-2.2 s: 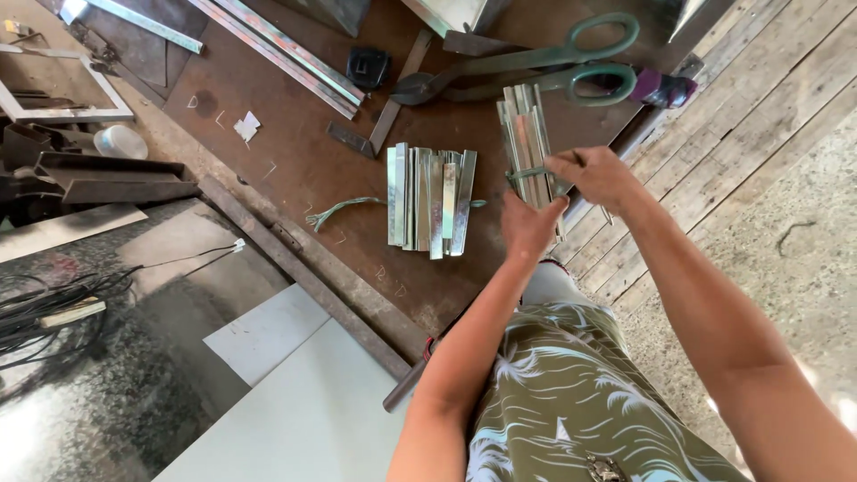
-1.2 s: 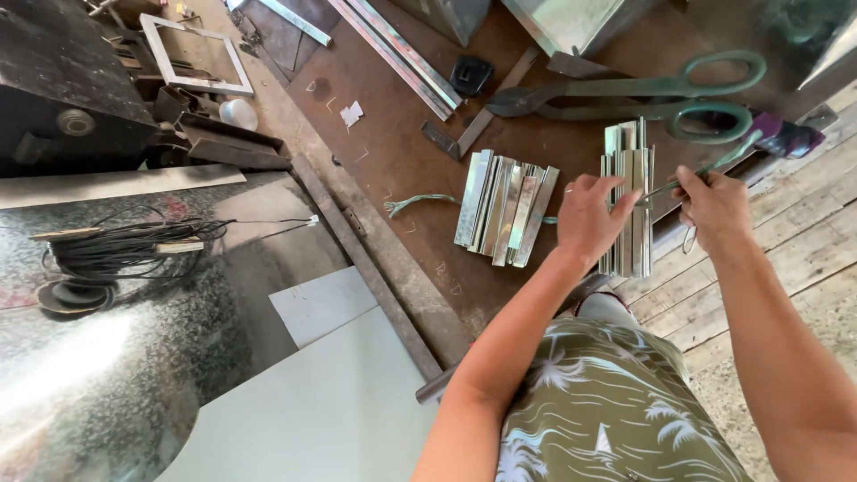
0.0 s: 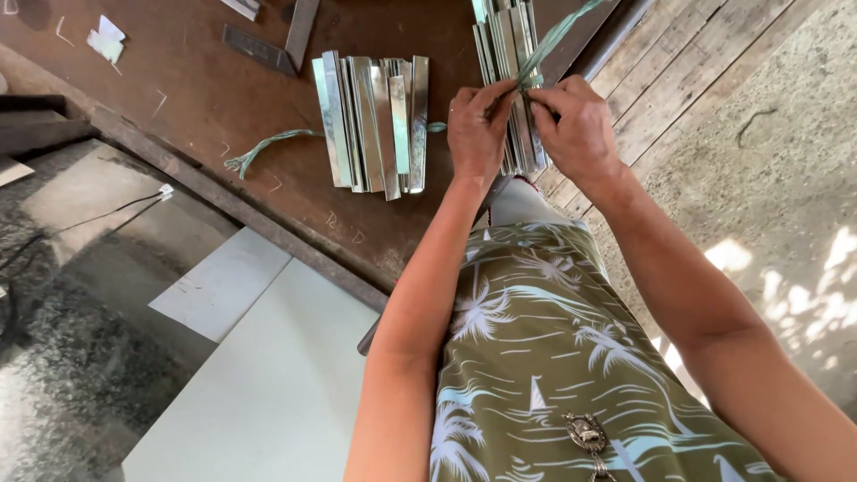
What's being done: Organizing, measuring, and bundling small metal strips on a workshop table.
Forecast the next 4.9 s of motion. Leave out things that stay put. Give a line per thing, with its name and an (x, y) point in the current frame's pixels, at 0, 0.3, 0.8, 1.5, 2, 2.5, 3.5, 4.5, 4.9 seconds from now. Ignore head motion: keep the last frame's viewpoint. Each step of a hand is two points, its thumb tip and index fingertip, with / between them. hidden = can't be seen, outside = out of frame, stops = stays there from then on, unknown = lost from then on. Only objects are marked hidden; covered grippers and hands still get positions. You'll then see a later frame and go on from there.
thin metal pick with loop handle: (533, 98) (538, 104) (538, 97) (537, 87) (536, 86) (535, 85) (526, 91) (527, 83) (528, 81)
right hand: (535, 104)/(532, 90) (535, 111)/(533, 90) (534, 109)/(532, 91) (536, 95)/(531, 88) (545, 86)/(534, 77) (536, 93)/(529, 82) (524, 97)/(528, 84) (519, 90)/(517, 75) (524, 93)/(520, 80)

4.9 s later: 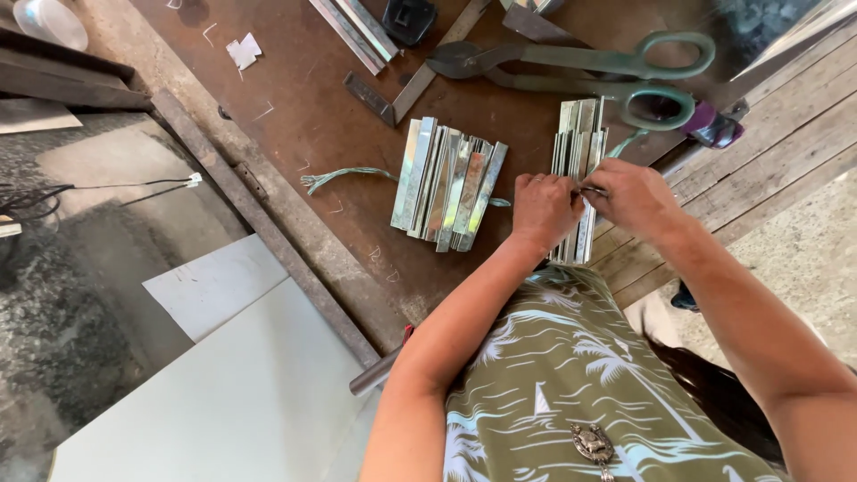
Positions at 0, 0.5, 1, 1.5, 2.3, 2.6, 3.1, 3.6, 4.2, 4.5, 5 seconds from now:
bundle of metal strips: (577, 177) (579, 181) (577, 180) (577, 181) (577, 182) (574, 181) (568, 185) (552, 173) stops
green twine: (581, 187) (587, 185) (589, 184) (589, 187) (586, 187) (584, 187) (575, 190) (557, 178) (551, 180) (550, 176) (557, 173)
thin metal pick with loop handle: (593, 190) (599, 192) (599, 204) (600, 203) (601, 204) (598, 198) (590, 207) (576, 190) hidden hidden hidden
left hand: (579, 197)/(570, 196) (579, 201)/(572, 195) (577, 203)/(576, 191) (579, 203)/(577, 189) (579, 202)/(569, 192) (577, 202)/(571, 189) (568, 202)/(561, 192) (546, 191)/(541, 184) stops
right hand: (588, 198)/(587, 187) (588, 196)/(591, 192) (593, 211)/(594, 201) (593, 206)/(597, 199) (593, 207)/(596, 200) (586, 202)/(591, 199) (580, 205)/(585, 203) (568, 196)/(573, 190) (554, 188)/(556, 180) (556, 188)/(556, 176) (555, 187)/(556, 173)

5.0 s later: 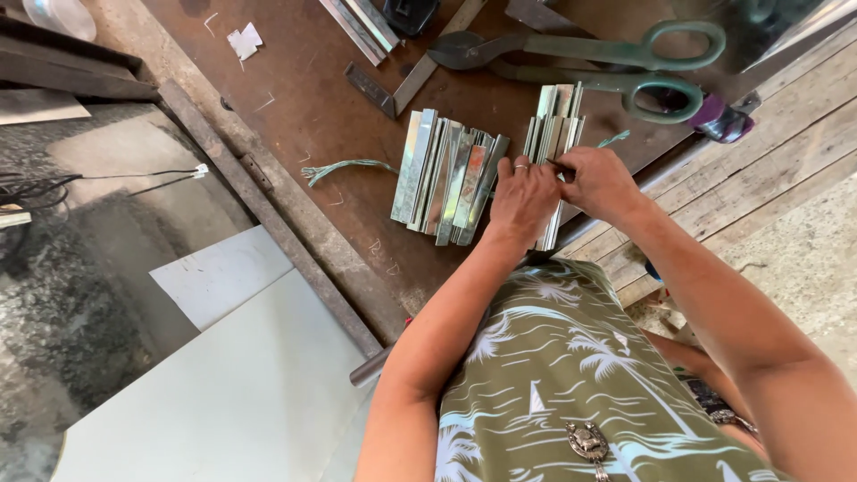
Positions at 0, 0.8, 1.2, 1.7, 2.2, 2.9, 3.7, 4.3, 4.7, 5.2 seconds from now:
wide bundle of metal strips: (447, 177) (447, 177) (447, 177) (447, 177) (447, 177) (447, 177) (452, 174) (411, 180) (375, 143) (369, 142)
green twine: (558, 169) (559, 176) (557, 169) (552, 169) (553, 167) (553, 166) (518, 164) stops
green twine: (348, 163) (348, 163) (348, 163) (348, 163) (348, 163) (348, 163) hidden hidden hidden (320, 188)
left hand: (544, 185)/(540, 184) (548, 188)/(543, 190) (546, 186)/(544, 179) (545, 187)/(537, 184) (543, 182)/(537, 180) (546, 188)/(535, 185) (402, 168)/(394, 169) (389, 187)/(392, 186) (337, 160)/(343, 165) (325, 180)/(310, 181)
right hand: (555, 182)/(556, 168) (555, 183)/(558, 173) (557, 183)/(558, 169) (556, 183)/(556, 169) (555, 184)/(557, 170) (556, 177)/(561, 170) (503, 196)/(507, 193) (410, 172)/(421, 173) (390, 116)/(398, 126) (434, 107)/(444, 112)

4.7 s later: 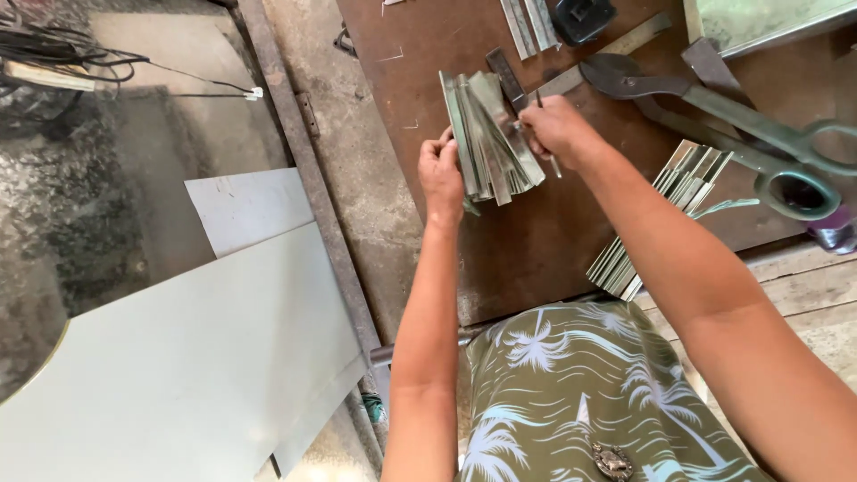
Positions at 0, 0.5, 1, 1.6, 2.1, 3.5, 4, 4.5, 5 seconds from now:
bundle of metal strips: (662, 214) (662, 214) (658, 223) (655, 221) (649, 222) (650, 229) (647, 229) stops
green twine: (700, 213) (700, 213) (711, 239) (698, 244) (690, 248) (674, 254) (663, 268) (662, 249) (684, 261)
green twine: hidden (425, 166) (418, 190) stops
thin metal pick with loop handle: hidden hidden (732, 228) (701, 240) (699, 241) (744, 234) stops
left hand: (449, 142)/(452, 150) (430, 158)/(412, 154) (646, 242)/(641, 225) (648, 242)/(642, 246) (658, 260)/(631, 263) (615, 229)/(632, 219) (625, 259)/(644, 238) (631, 253)/(631, 230) (637, 249)/(634, 234)
right hand: (521, 118)/(526, 131) (574, 126)/(577, 133) (707, 231)/(711, 224) (668, 244)/(681, 237) (661, 248)/(677, 244) (657, 252)/(663, 244) (653, 252)/(657, 245) (651, 255)/(654, 240) (658, 250)/(658, 237)

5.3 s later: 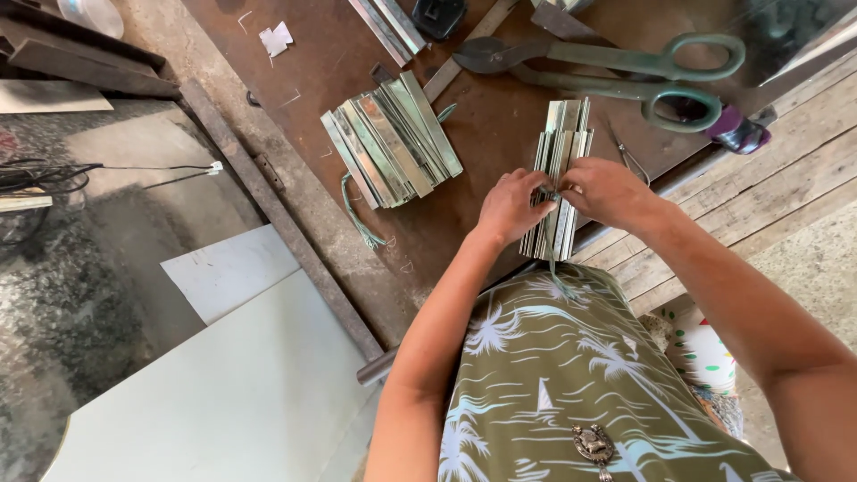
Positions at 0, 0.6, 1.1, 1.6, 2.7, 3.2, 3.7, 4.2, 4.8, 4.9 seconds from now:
thin metal pick with loop handle: (628, 158) (628, 158) (628, 158) (628, 158) (565, 195) (560, 186) (566, 188) (561, 190) (574, 201) (572, 201)
right hand: (566, 198)/(564, 191) (564, 195)/(571, 187) (565, 194)/(569, 189) (600, 177)/(614, 162) (585, 200)/(577, 200) (594, 193)/(595, 192) (588, 194)/(561, 193) (592, 194)/(583, 198) (581, 205)/(577, 184) (580, 205)/(574, 184)

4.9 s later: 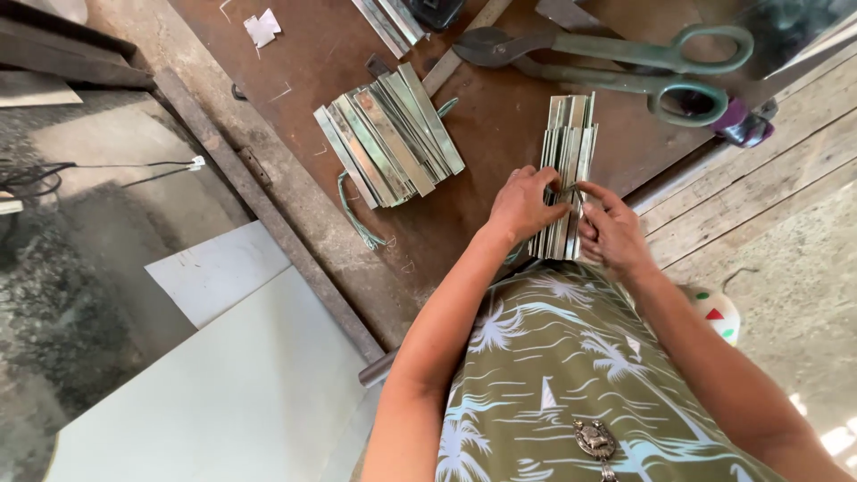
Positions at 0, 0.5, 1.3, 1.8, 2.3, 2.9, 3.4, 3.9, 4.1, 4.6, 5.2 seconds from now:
green twine: (562, 191) (564, 193) (562, 192) (563, 189) (556, 193) (571, 186) (586, 177) (581, 186) (585, 179) (580, 179) (594, 166)
thin metal pick with loop handle: (580, 205) (586, 201) (581, 193) (635, 183) hidden hidden hidden hidden (678, 196) stops
left hand: (565, 208)/(552, 190) (566, 209)/(552, 192) (565, 210)/(551, 189) (570, 210)/(551, 185) (569, 210)/(549, 185) (572, 210)/(553, 181) (570, 209)/(549, 181) (569, 205)/(557, 190) (560, 192)/(549, 194) (558, 201)/(543, 191) (521, 206)/(518, 211)
right hand: (586, 208)/(579, 186) (593, 205)/(575, 180) (589, 196)/(578, 180) (619, 188)/(621, 193) (568, 194)/(576, 184) (593, 183)/(583, 157) (607, 137)/(601, 140) (597, 179)/(601, 140) (625, 181)/(647, 138) (579, 193)/(589, 189) (611, 159)/(617, 158)

